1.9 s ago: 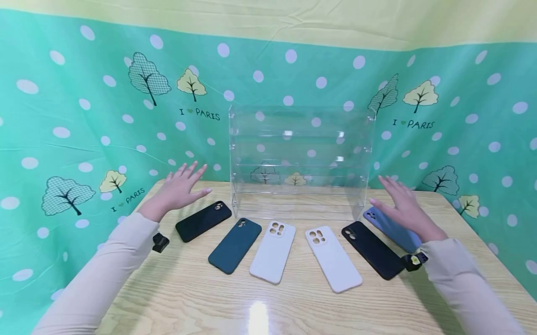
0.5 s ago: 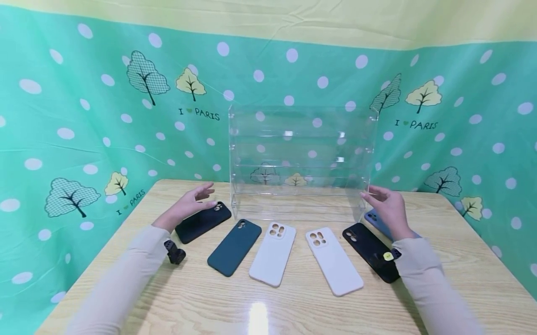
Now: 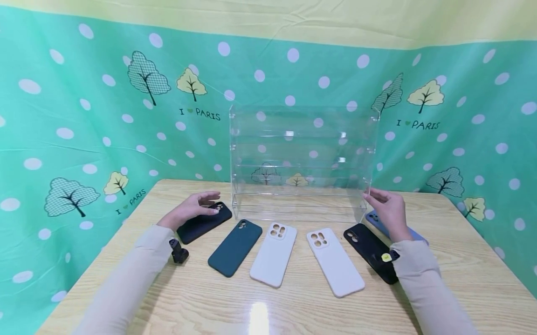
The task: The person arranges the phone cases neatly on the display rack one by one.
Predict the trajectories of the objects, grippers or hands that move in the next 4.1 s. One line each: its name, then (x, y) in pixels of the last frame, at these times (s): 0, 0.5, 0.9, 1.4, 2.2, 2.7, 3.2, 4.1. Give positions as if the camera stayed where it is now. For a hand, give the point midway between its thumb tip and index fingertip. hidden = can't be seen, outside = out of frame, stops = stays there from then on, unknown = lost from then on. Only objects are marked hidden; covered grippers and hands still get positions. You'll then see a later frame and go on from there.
black phone case: (205, 222) (205, 222) (206, 223) (204, 222) (194, 216) (184, 187) (188, 137) (239, 76)
left hand: (214, 203) (215, 208) (218, 209) (217, 205) (202, 190) (189, 159) (187, 106) (218, 39)

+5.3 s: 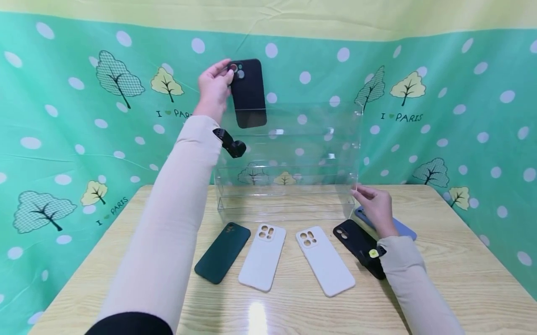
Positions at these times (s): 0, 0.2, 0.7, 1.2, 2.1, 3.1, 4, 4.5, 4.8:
left hand: (229, 62) (235, 68) (232, 72) (214, 88) (223, 221) (226, 236) (228, 238) (223, 225) (219, 216)

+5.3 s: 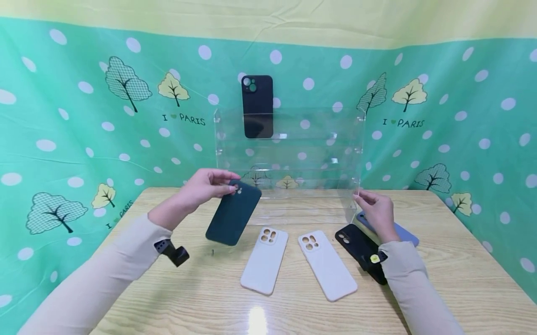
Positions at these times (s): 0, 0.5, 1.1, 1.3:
dark green phone case: (233, 213) (266, 165) (293, 103) (298, 86)
left hand: (232, 183) (262, 132) (283, 65) (284, 51)

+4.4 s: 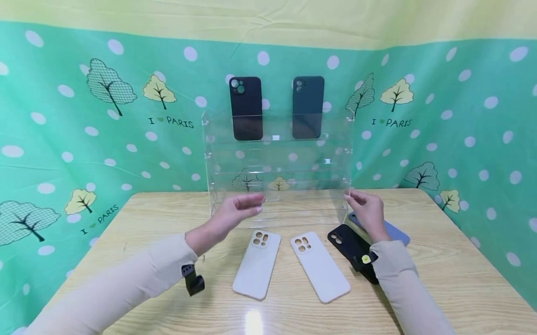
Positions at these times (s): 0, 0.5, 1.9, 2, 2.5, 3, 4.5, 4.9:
white phone case: (257, 265) (257, 265) (258, 267) (258, 267) (258, 271) (255, 267) (237, 105) (244, 118)
left hand: (258, 204) (255, 232) (263, 243) (263, 244) (265, 240) (255, 230) (215, 71) (227, 85)

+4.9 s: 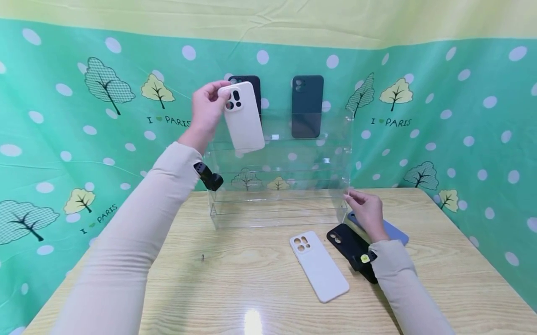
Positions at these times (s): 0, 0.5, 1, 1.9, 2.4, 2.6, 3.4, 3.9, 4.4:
white phone case: (243, 117) (246, 130) (244, 139) stops
left hand: (226, 84) (229, 97) (226, 107) (222, 110) (212, 123) (207, 135) (200, 179) (204, 193) (206, 198)
right hand: (345, 193) (345, 193) (345, 193) (345, 194) (345, 194) (345, 194) (345, 193) (354, 199) (366, 211)

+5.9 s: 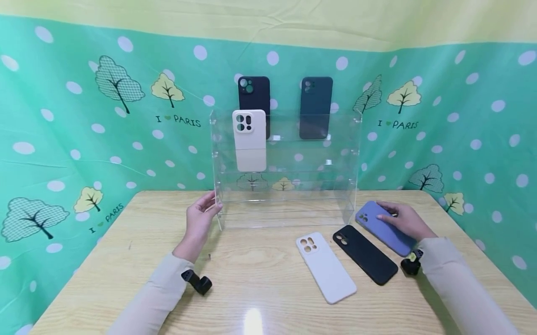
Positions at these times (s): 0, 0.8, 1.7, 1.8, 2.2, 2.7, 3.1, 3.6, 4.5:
lavender-blue phone case: (386, 228) (402, 183) (345, 116) (342, 113) (325, 113) (316, 129) (315, 138) stops
right hand: (378, 209) (414, 164) (360, 95) (356, 93) (338, 95) (327, 112) (325, 124) (328, 128) (347, 161)

